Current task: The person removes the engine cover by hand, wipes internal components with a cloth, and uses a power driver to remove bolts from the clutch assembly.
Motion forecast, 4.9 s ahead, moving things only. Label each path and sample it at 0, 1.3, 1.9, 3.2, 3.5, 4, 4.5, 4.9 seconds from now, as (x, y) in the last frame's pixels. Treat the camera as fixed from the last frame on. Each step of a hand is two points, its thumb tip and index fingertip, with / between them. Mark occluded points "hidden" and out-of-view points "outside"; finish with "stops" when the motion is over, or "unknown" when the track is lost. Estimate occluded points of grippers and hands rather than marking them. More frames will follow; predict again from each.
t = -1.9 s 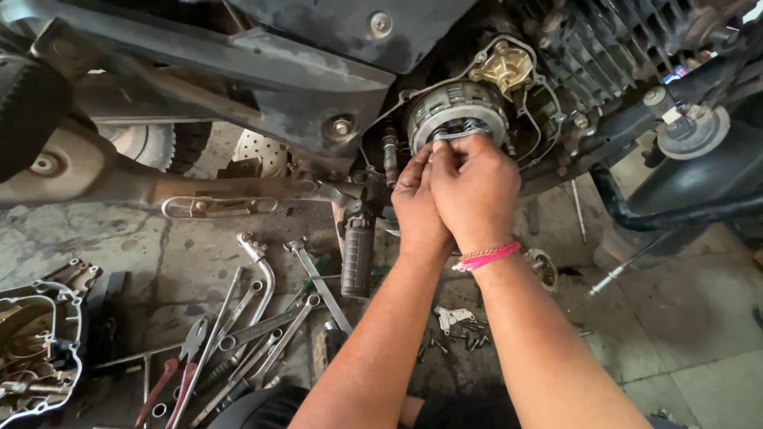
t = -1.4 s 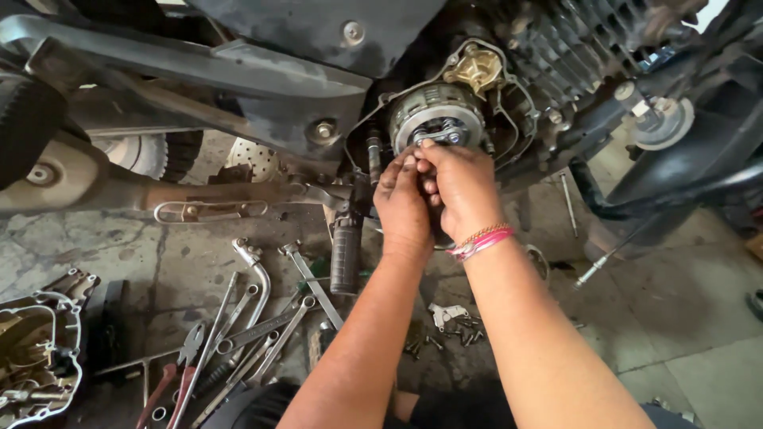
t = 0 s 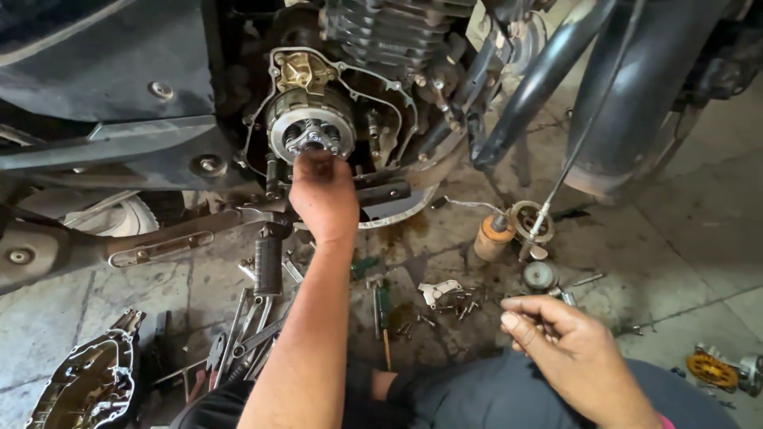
teal cordless impact driver: hidden outside outside (522, 339) (520, 336) (511, 338) (369, 217) (368, 216)
right hand: (510, 326)/(504, 310) outside (728, 332)/outside (489, 352)/(488, 323) (491, 351)/(492, 324) (478, 328)/(479, 304) (363, 244)/(366, 216) (361, 239)/(363, 208)

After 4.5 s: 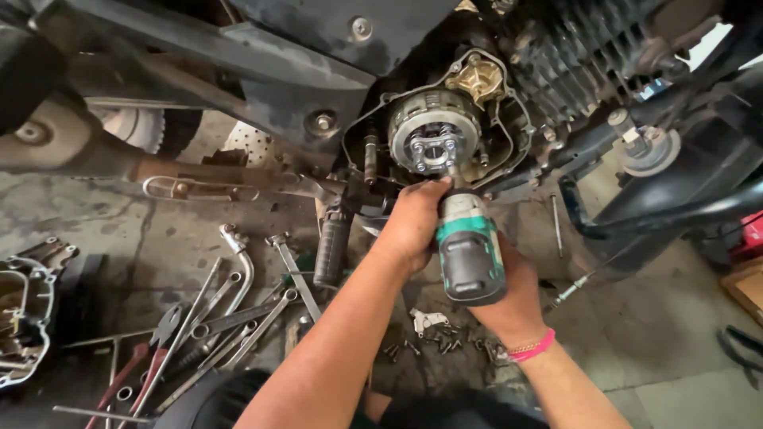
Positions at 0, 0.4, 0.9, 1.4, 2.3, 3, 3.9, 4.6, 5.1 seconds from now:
teal cordless impact driver: (469, 242) (462, 239) (462, 239) (464, 236) (447, 223) (451, 217) (449, 213) (440, 212) (440, 215)
left hand: (447, 177)/(464, 187) (437, 175)/(455, 183) (442, 175)/(461, 184) (441, 171)/(461, 176) (416, 155)/(437, 159) (409, 154)/(416, 144) (406, 151)/(417, 139) (407, 153)/(429, 165) (413, 148)/(434, 158)
right hand: (453, 267)/(467, 240) (445, 259)/(460, 230) (452, 261)/(473, 230) (449, 259)/(468, 224) (440, 247)/(455, 203) (443, 241)/(453, 204) (430, 243)/(443, 204) stops

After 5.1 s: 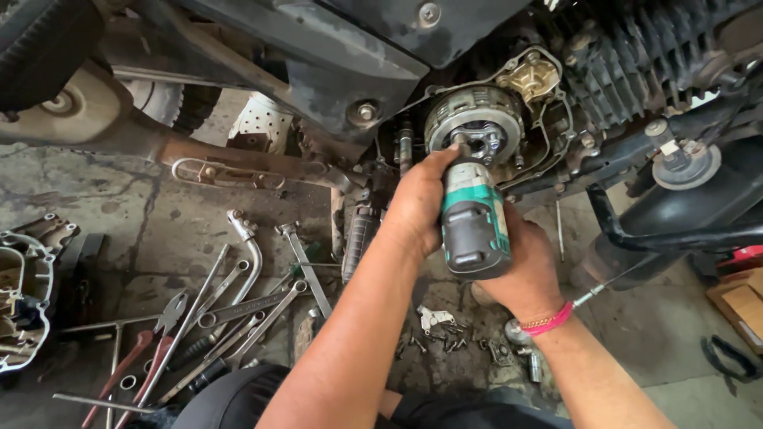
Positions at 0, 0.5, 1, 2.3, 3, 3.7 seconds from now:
teal cordless impact driver: (473, 218) (500, 245) (492, 241) (489, 240) (489, 240) (476, 223)
left hand: (454, 145)/(474, 159) (479, 177)/(495, 189) (472, 174)/(494, 187) (479, 173)/(495, 185) (479, 172)/(495, 184) (454, 152)/(474, 161)
right hand: (460, 245)/(481, 207) (479, 266)/(496, 235) (479, 267)/(507, 233) (474, 264)/(509, 234) (476, 265)/(502, 232) (464, 254)/(492, 207)

